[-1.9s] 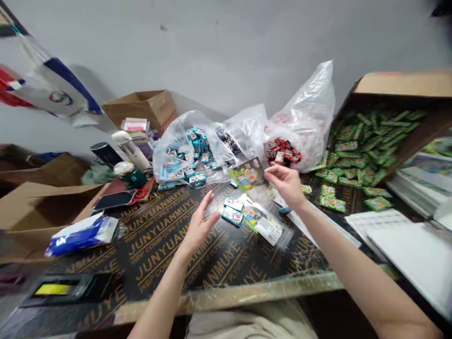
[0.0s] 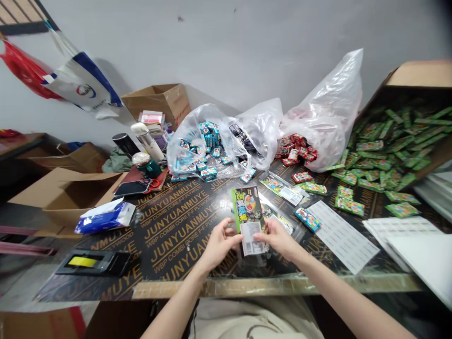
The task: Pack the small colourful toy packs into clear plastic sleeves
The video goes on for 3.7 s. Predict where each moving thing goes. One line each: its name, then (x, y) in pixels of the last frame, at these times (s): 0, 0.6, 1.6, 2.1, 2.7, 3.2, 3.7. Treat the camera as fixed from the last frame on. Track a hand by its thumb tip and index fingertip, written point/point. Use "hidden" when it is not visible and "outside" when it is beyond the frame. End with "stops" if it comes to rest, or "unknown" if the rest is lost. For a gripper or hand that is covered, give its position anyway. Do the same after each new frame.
clear plastic sleeve with printed card: (249, 221) (251, 242) (260, 248) (263, 248) (208, 234) (199, 233) (210, 236)
blue toy pack: (242, 208) (242, 208) (242, 208) (242, 208) (241, 210) (241, 226) (249, 230)
left hand: (243, 233)/(242, 221) (243, 214)/(245, 210) (258, 238)/(260, 237) (259, 242)/(262, 239) (189, 229)/(178, 220) (244, 227)/(245, 236) (220, 255)/(226, 218)
right hand: (251, 237)/(248, 228) (258, 210)/(252, 210) (273, 233)/(266, 229) (275, 230)/(269, 228) (244, 218)/(244, 201) (244, 247)/(248, 201) (251, 247)/(247, 218)

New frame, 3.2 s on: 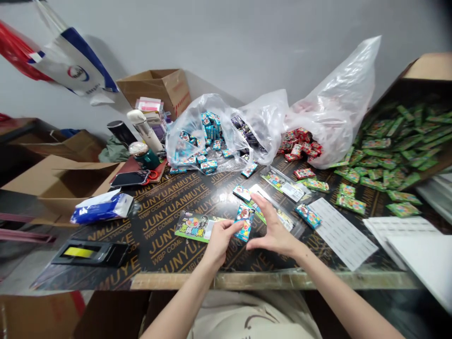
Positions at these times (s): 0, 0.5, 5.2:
clear plastic sleeve with printed card: (199, 228) (210, 232) hidden
plastic bag of purple toy packs: (258, 129) (258, 129) (238, 124)
left hand: (246, 223)/(246, 232) (219, 250)/(226, 213) (269, 157)/(271, 161)
right hand: (245, 243)/(251, 197) (251, 243)/(248, 214) (233, 147)/(233, 148)

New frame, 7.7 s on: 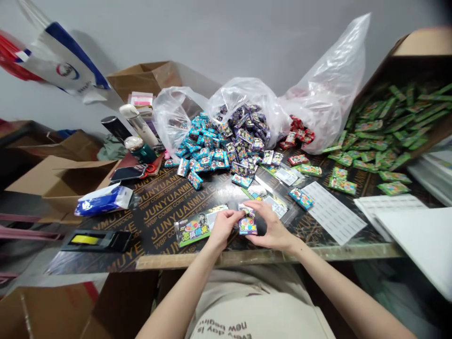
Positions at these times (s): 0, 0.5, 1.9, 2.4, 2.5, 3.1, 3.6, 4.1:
clear plastic sleeve with printed card: (201, 227) (211, 222) (231, 215) (226, 218) (226, 218) (226, 214) (232, 208) (224, 212)
red toy pack: (298, 159) (298, 159) (293, 156) (243, 200) (237, 209) (259, 210) (254, 202) hidden
left hand: (243, 212)/(243, 220) (227, 234)/(222, 197) (245, 209)/(245, 201) (240, 194)/(229, 185) (237, 196)/(227, 185) (230, 231)/(228, 197) (233, 224)/(225, 189) (225, 223)/(228, 198)
right hand: (251, 236)/(247, 205) (247, 233)/(242, 205) (288, 161)/(293, 151) (253, 217)/(252, 193) (254, 225)/(251, 200) (261, 222)/(260, 199) (255, 228)/(257, 193) (342, 185)/(345, 172)

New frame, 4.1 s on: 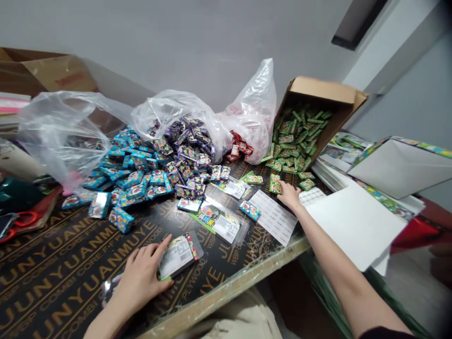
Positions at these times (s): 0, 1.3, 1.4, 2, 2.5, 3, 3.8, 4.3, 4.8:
clear plastic sleeve with printed card: (162, 264) (157, 272) (147, 263) (181, 283) (182, 289) (187, 278) (196, 274) (189, 249) (189, 249)
green toy pack: (275, 187) (191, 250) hidden hidden hidden hidden hidden hidden hidden
white sticker sheet: (273, 217) (273, 217) (273, 217) (273, 217) (273, 217) (273, 217) (271, 217) (242, 215) (216, 216)
left hand: (168, 274)/(170, 237) (177, 279)/(165, 237) (176, 263)/(154, 230) (173, 239)/(177, 237) (184, 238)/(183, 233) (182, 249)/(186, 248) (186, 238)/(187, 236) (242, 243)/(214, 214) (217, 236)/(211, 227)
right hand: (278, 192)/(278, 180) (194, 267)/(189, 228) (196, 239)/(197, 212) (201, 222)/(200, 208) (198, 230)/(195, 225) (216, 233)/(208, 218) (274, 207)/(279, 206) (253, 205)/(254, 199) (238, 235)/(234, 222)

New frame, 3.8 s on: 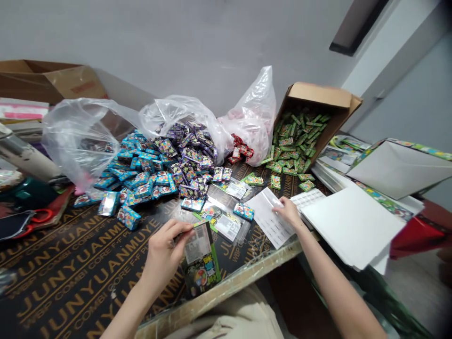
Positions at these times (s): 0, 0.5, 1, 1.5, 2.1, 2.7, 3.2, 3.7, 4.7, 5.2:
clear plastic sleeve with printed card: (201, 259) (195, 237) (195, 237) (195, 237) (195, 237) (195, 237) (195, 237) (195, 237) (194, 267) (189, 265)
white sticker sheet: (271, 217) (242, 211) (219, 212) (230, 240) (226, 258) (261, 230) (260, 231) stops
blue toy pack: (244, 212) (244, 212) (244, 212) (244, 212) (241, 210) (257, 215) (260, 216) stops
left hand: (191, 232)/(193, 230) (243, 237)/(216, 211) (220, 231)/(215, 223) (216, 226)/(214, 231) (208, 231)/(203, 236) (242, 214)/(241, 214) (237, 215)/(238, 215) (206, 216)/(204, 209) (198, 226)/(195, 225) (192, 231)/(199, 230)
right hand: (274, 207)/(279, 206) (253, 202)/(255, 197) (239, 231)/(236, 219) (246, 222)/(247, 227) (243, 215)/(244, 198) (257, 217)/(256, 207) (246, 210)/(242, 212) (240, 216)/(231, 206) (205, 215)/(217, 182) (212, 216)/(225, 184)

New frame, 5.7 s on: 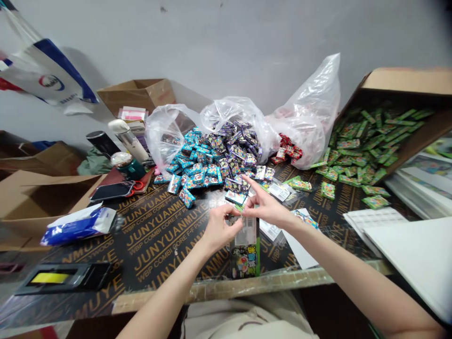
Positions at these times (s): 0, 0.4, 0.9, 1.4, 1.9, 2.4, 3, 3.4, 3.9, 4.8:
clear plastic sleeve with printed card: (246, 245) (244, 245) (225, 195) (228, 249) (226, 251) (225, 253) (224, 255) (228, 251) (154, 219) (160, 203)
clear plastic sleeve with printed card: (268, 226) (268, 226) (268, 226) (268, 226) (268, 226) (268, 226) (268, 226) (268, 226) (241, 225) (227, 257)
left hand: (241, 219)/(243, 219) (246, 220)/(244, 218) (202, 206)/(203, 204) (231, 216)/(232, 214) (233, 226)/(234, 225) (232, 229)/(234, 232) (230, 230)/(228, 229) (231, 239)/(228, 226) (172, 225)/(180, 210) (231, 238)/(245, 233)
right hand: (242, 213)/(243, 178) (244, 214)/(245, 180) (258, 204)/(266, 187) (239, 218)/(239, 194) (246, 224)/(240, 209) (247, 223)/(243, 200) (228, 220)/(233, 223) (238, 209)/(237, 201) (243, 237)/(245, 217) (240, 223)/(238, 212)

